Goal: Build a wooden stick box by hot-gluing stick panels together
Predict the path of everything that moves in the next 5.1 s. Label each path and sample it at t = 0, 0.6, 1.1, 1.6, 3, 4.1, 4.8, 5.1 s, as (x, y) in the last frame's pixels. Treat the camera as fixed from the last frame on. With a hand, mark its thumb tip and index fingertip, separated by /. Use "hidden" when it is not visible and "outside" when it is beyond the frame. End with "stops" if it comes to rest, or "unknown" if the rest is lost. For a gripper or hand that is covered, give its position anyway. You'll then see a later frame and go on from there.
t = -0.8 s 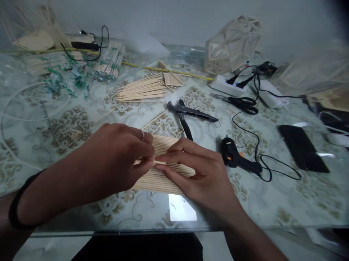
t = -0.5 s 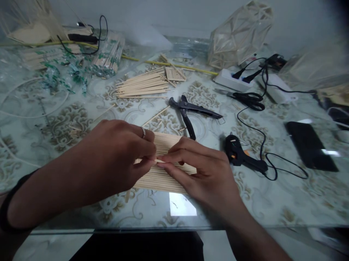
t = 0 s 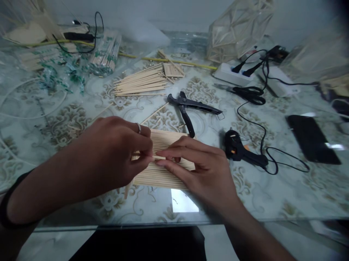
partly built wooden stick box: (160, 159) (164, 161) (165, 160) (166, 163) (143, 165) (157, 163) (154, 134) (162, 141)
left hand: (147, 151)/(142, 164) (148, 149)/(143, 162) (147, 150)/(142, 162) (146, 153)/(141, 161) (132, 212)/(139, 150) (134, 191)/(143, 151) (142, 165)/(143, 140) (146, 174)/(154, 159)
right hand: (156, 160)/(156, 155) (173, 155)/(171, 163) (187, 147)/(189, 161) (197, 146)/(198, 148) (141, 159)/(136, 155) (161, 185)/(162, 152) (170, 149)/(160, 136) (186, 144)/(175, 136)

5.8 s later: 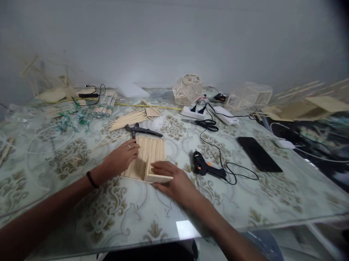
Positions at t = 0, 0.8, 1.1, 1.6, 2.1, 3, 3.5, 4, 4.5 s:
partly built wooden stick box: (146, 161) (150, 170) (144, 163) (139, 164) (138, 162) (134, 160) stops
black hot glue gun: (206, 167) (206, 167) (206, 167) (207, 169) (224, 157) (171, 193) (169, 192) (169, 191) (170, 187)
left hand: (134, 155)/(138, 159) (118, 150)/(125, 137) (128, 207)/(134, 170) (117, 183)/(128, 183) (116, 183)/(127, 183) stops
right hand: (153, 183)/(149, 173) (165, 172)/(165, 177) (155, 171)/(156, 179) (213, 173)/(208, 163) (210, 164)/(215, 163) (153, 190)/(154, 191) (153, 188)/(154, 193) (150, 186)/(155, 193) (153, 179)/(155, 189)

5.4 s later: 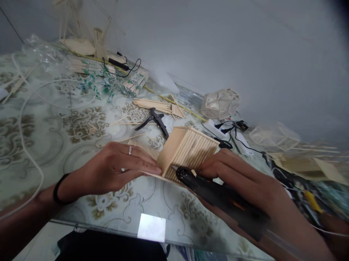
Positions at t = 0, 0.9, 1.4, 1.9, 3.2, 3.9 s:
black hot glue gun: (220, 197) (224, 194) (226, 188) (231, 182) (234, 177) (240, 170)
right hand: (202, 182)/(202, 187) (202, 181)/(190, 175) (199, 178)/(209, 185) (199, 173)/(215, 183) (202, 167)/(219, 176) (206, 160)/(224, 172)

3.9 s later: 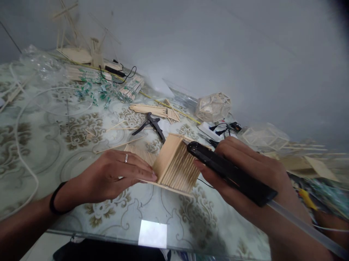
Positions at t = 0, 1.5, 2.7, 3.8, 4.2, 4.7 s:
partly built wooden stick box: (173, 162) (181, 164) (184, 162) (193, 165) (215, 173) (258, 218)
black hot glue gun: (230, 172) (229, 177) (207, 211) (243, 213) (220, 179) (216, 181)
left hand: (146, 176)/(157, 183) (146, 177)/(157, 183) (146, 177)/(157, 181) (144, 176)/(157, 182) (146, 179)/(167, 188) (166, 218)/(176, 219)
right hand: (199, 163)/(216, 175) (197, 171)/(212, 179) (189, 202)/(190, 203) (209, 204)/(221, 206) (216, 181)/(220, 178) (209, 180)/(188, 171)

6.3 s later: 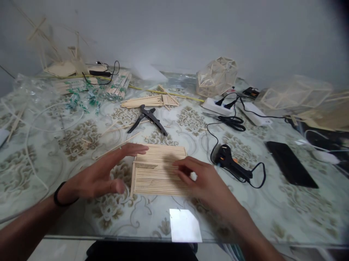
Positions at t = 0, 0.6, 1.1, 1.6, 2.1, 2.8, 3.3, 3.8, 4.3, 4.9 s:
partly built wooden stick box: (159, 170) (157, 165) (155, 164) (157, 165) (157, 166) (158, 166) (159, 171) (160, 179) stops
black cutting pliers: (147, 115) (147, 115) (147, 115) (147, 115) (147, 115) (147, 115) (145, 113) (188, 85) (209, 158) (254, 149)
left hand: (124, 190)/(146, 151) (137, 216)/(144, 158) (139, 207)/(140, 161) (136, 203)/(138, 162) (135, 206)/(139, 163) (136, 204)/(140, 158) (136, 201)/(138, 158) (108, 154)/(125, 141) (198, 173)/(234, 98) (214, 161)/(205, 152)
right hand: (178, 169)/(173, 169) (156, 169)/(152, 168) (157, 168)/(152, 168) (157, 167)/(152, 167) (157, 168)/(153, 168) (166, 139)/(164, 148) (148, 119)/(151, 114) (182, 96)/(177, 108) (209, 184)/(210, 184) unknown

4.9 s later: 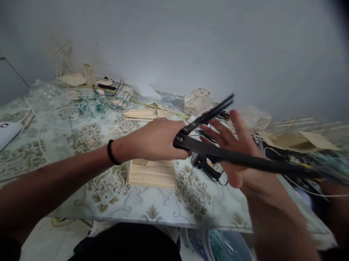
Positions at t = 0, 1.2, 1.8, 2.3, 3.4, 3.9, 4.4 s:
partly built wooden stick box: (152, 173) (148, 166) (153, 167) (153, 168) (150, 171) (147, 166) (144, 166)
black cutting pliers: (196, 139) (146, 163) (166, 152) (166, 128) (157, 130) stops
left hand: (184, 150)/(180, 145) (138, 170)/(141, 167) (130, 195)/(142, 159) (130, 180)/(135, 169) (131, 194)/(134, 169) (127, 173)/(129, 166) (132, 163)/(132, 163)
right hand: (243, 179)/(237, 104) (160, 190)/(169, 164) (181, 164)/(198, 147) (175, 125)/(186, 118) (152, 169)/(143, 162) unknown

